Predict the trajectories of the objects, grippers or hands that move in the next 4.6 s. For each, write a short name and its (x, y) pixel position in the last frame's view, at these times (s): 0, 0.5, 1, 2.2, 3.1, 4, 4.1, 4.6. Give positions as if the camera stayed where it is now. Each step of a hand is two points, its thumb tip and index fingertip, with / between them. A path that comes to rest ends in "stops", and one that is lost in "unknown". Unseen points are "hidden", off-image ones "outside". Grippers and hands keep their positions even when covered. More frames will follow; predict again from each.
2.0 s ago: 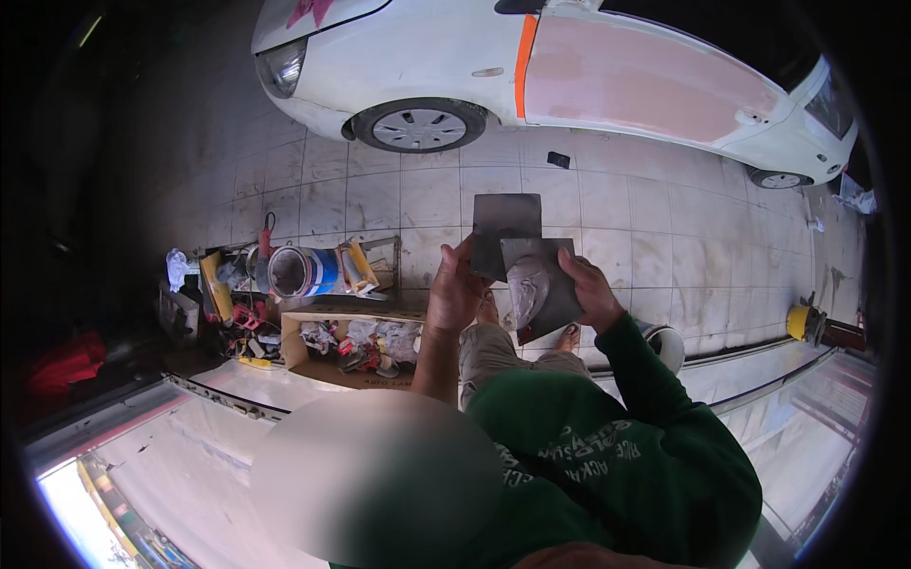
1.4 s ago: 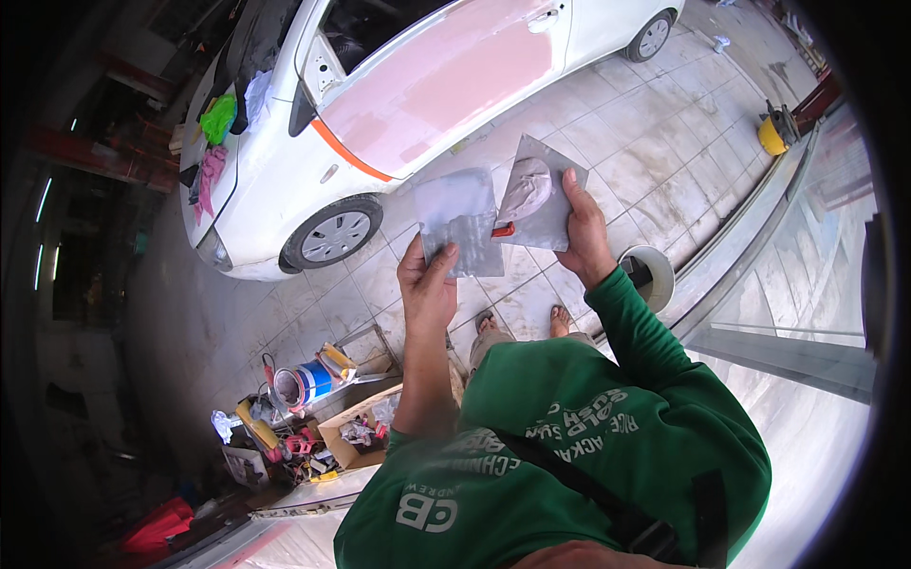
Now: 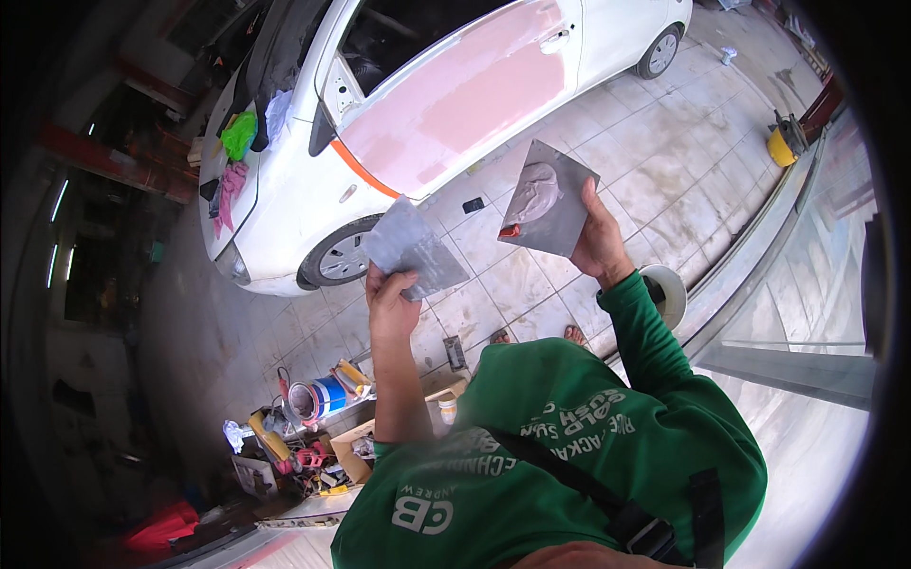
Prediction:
metal mixing plate with pink body filler: (548, 201) (540, 235) (585, 212) (596, 217) (604, 220) (596, 233) (611, 233) (606, 252)
flat metal putty spreader: (414, 250) (509, 226) (558, 268) (565, 247) (540, 267) (571, 242) (572, 266) (542, 217)
left hand: (413, 275)/(398, 235) (484, 232)/(508, 220) (550, 277)/(568, 259) (549, 256)/(572, 231) (525, 282)/(565, 265) (557, 251)/(593, 244) (554, 277)/(590, 272) (535, 227)/(560, 207)
right hand: (591, 175)/(545, 173) (551, 201)/(537, 224) (614, 192)/(579, 187) (618, 209)/(587, 200) (628, 201)/(601, 202) (619, 218)/(590, 222) (634, 212)/(609, 214) (638, 229)/(607, 222)

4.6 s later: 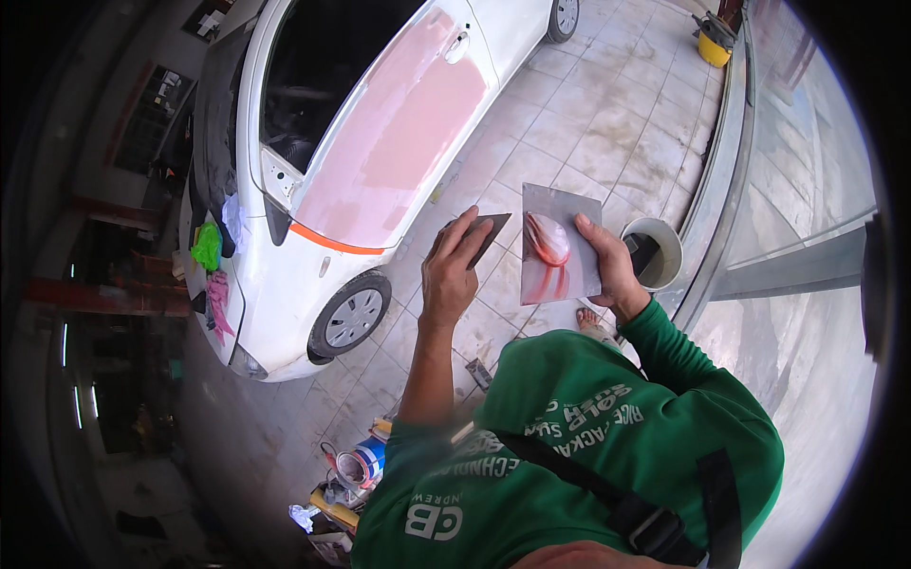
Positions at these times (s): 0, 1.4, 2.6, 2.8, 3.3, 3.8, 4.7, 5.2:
metal mixing plate with pink body filler: (559, 245) (562, 240) (639, 143) (589, 125) (566, 24) (522, 27) outside outside
flat metal putty spreader: (484, 238) (467, 251) (556, 164) (554, 118) (544, 18) (456, 23) (444, 8) outside
left hand: (482, 249)/(496, 222) (457, 260)/(477, 237) (549, 172)/(566, 151) (550, 127)/(563, 107) (549, 32)/(548, 14) (449, 29)/(442, 26) (393, 37)/(385, 54) (358, 113)/(361, 141)
right hand: (581, 211)/(552, 214) (577, 209)/(552, 221) (652, 122)/(622, 126) (599, 99)/(585, 118) (570, 21)/(550, 30) (521, 5)/(505, 27) outside outside

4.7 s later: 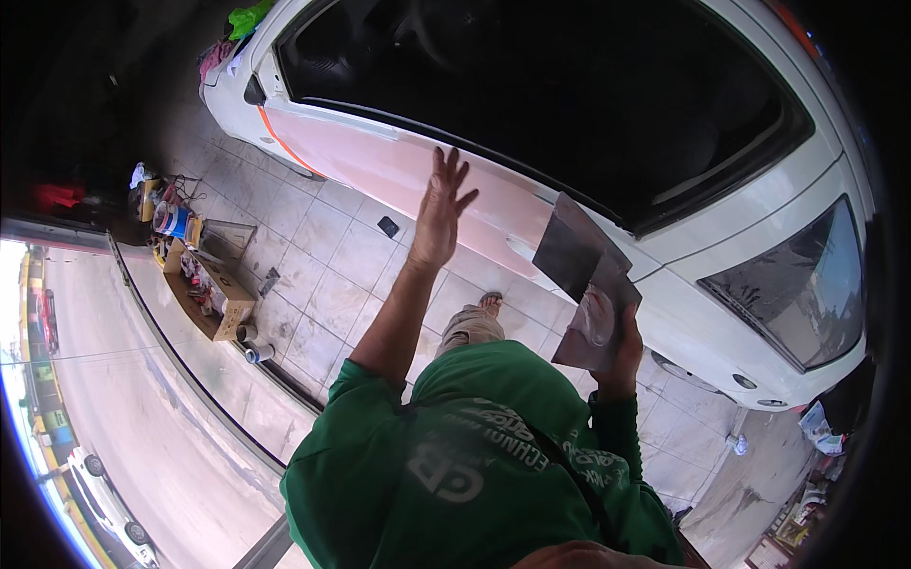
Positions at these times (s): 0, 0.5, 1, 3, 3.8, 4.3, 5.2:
metal mixing plate with pink body filler: (599, 316) (670, 272) (701, 291) (648, 358) (615, 306) (639, 337) (611, 362)
flat metal putty spreader: (576, 248) (629, 206) (652, 250) (604, 397) (655, 428) (615, 383) (553, 409)
left hand: (423, 175)/(435, 154) (375, 129)/(354, 142) (480, 159)/(437, 168) (593, 408)/(609, 389) (661, 427)/(676, 417) (601, 406)/(633, 378) (551, 419)/(567, 393)
right hand: (635, 306)/(604, 287) (700, 244)/(665, 233) (720, 248)/(684, 253) (664, 321)/(630, 332) (633, 284)/(604, 285) (657, 301)/(617, 313) (634, 327)/(596, 331)

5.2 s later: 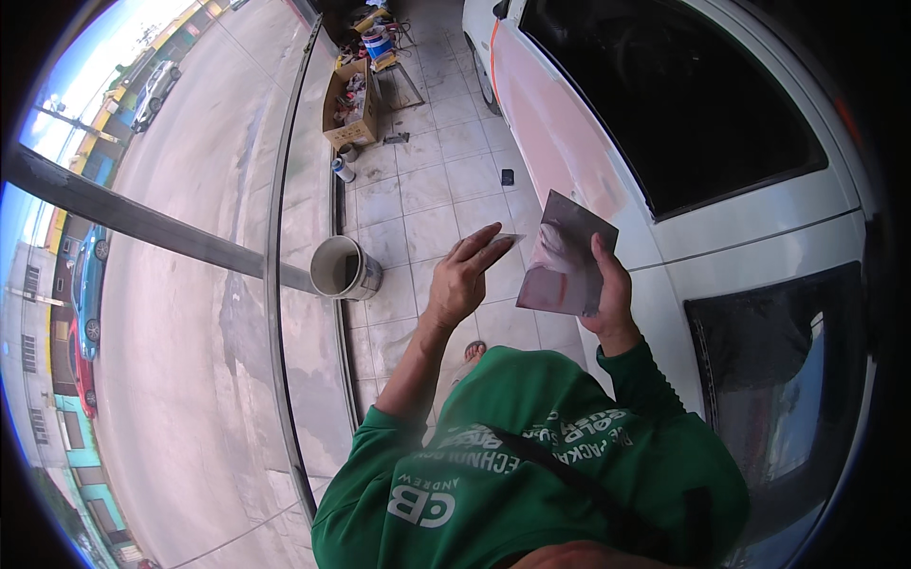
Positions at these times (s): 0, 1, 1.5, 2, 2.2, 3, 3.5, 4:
metal mixing plate with pink body filler: (567, 256) (547, 238) (517, 206) (502, 257) (498, 231) (449, 266) (442, 342) (341, 440)
flat metal putty spreader: (498, 245) (500, 242) (459, 270) (426, 204) (459, 257) (397, 338) (375, 411) (287, 470)
left hand: (489, 259)/(518, 237) (489, 282)/(506, 254) (444, 274)/(444, 257) (434, 226)/(419, 193) (454, 280)/(467, 253) (428, 344)/(427, 337) (384, 413)/(383, 398) (294, 478)/(287, 473)
right hand: (602, 232)/(573, 221) (573, 223)/(537, 208) (543, 210)/(521, 193) (512, 247)/(496, 242) (508, 222)/(479, 222) (450, 238)/(442, 246) (451, 310)/(421, 325) (324, 419)/(327, 412)

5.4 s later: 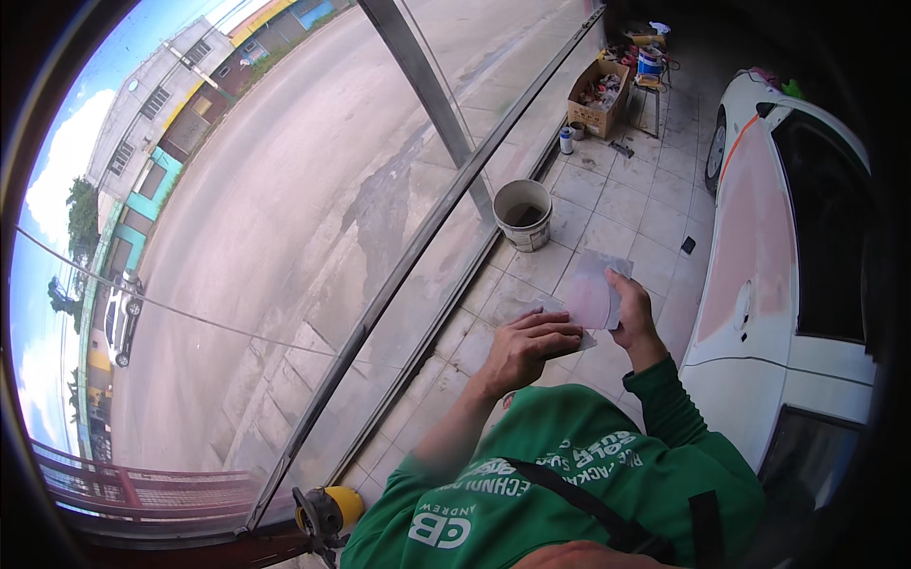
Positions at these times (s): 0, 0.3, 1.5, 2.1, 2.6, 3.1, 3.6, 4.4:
metal mixing plate with pink body filler: (594, 290) (628, 269) (628, 323) (688, 292) (725, 266) (672, 274) (705, 285) (690, 282)
flat metal putty spreader: (555, 324) (602, 308) (595, 316) (683, 262) (702, 241) (658, 200) (657, 224) (682, 226)
left hand: (559, 339)/(571, 334) (588, 336)/(602, 318) (582, 328)/(593, 313) (666, 265)/(684, 263) (681, 246)/(701, 242) (650, 193)/(667, 205) (643, 236)/(656, 238) (668, 226)/(691, 233)
right hand: (615, 267)/(598, 268) (644, 269)/(620, 260) (652, 320)/(633, 299) (711, 288)/(694, 284) (737, 285)/(732, 259) (700, 286)/(697, 269) (724, 294)/(719, 281) (714, 291)/(716, 278)

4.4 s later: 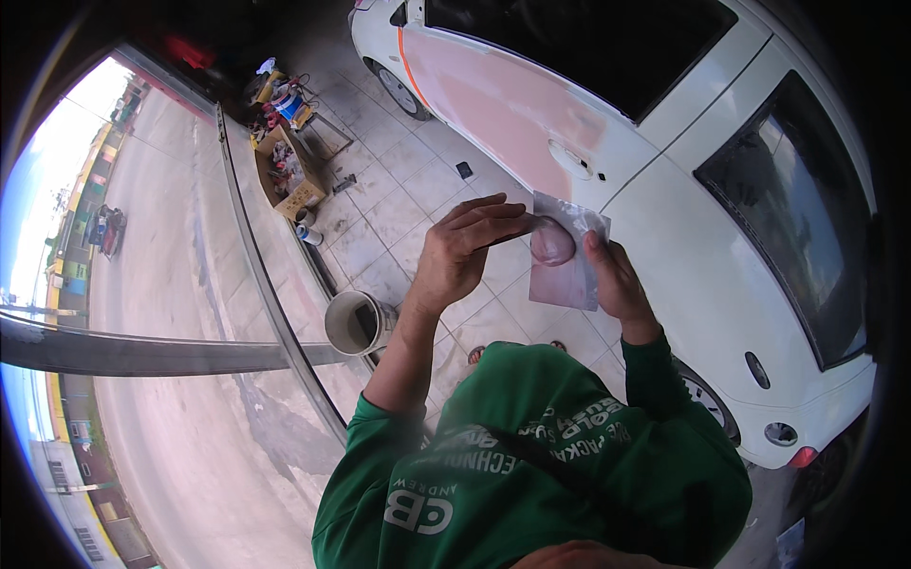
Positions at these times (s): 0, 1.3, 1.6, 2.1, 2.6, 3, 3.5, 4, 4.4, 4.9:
metal mixing plate with pink body filler: (567, 253) (574, 271) (604, 251) (581, 262) (580, 250) (576, 270) (602, 265) (586, 250) (589, 220) (573, 226)
flat metal putty spreader: (505, 229) (528, 280) (559, 312) (528, 274) (509, 304) (491, 264) (471, 302) (563, 203) (518, 276) (522, 252)
left hand: (494, 244)/(523, 226) (540, 305)/(560, 298) (545, 340)/(567, 328) (504, 291)/(532, 274) (516, 321)/(534, 315) (493, 275)/(516, 261) (545, 387)/(553, 352) (537, 209)/(574, 207) (518, 306)/(540, 290) (513, 269)/(548, 256)
right hand: (594, 234)/(574, 216) (588, 256)/(572, 251) (628, 241)/(600, 231) (620, 243)/(580, 225) (606, 230)/(586, 227) (597, 250)/(567, 237) (625, 244)/(598, 231) (619, 229)/(586, 217) (615, 207)/(593, 198) (605, 209)/(572, 200)

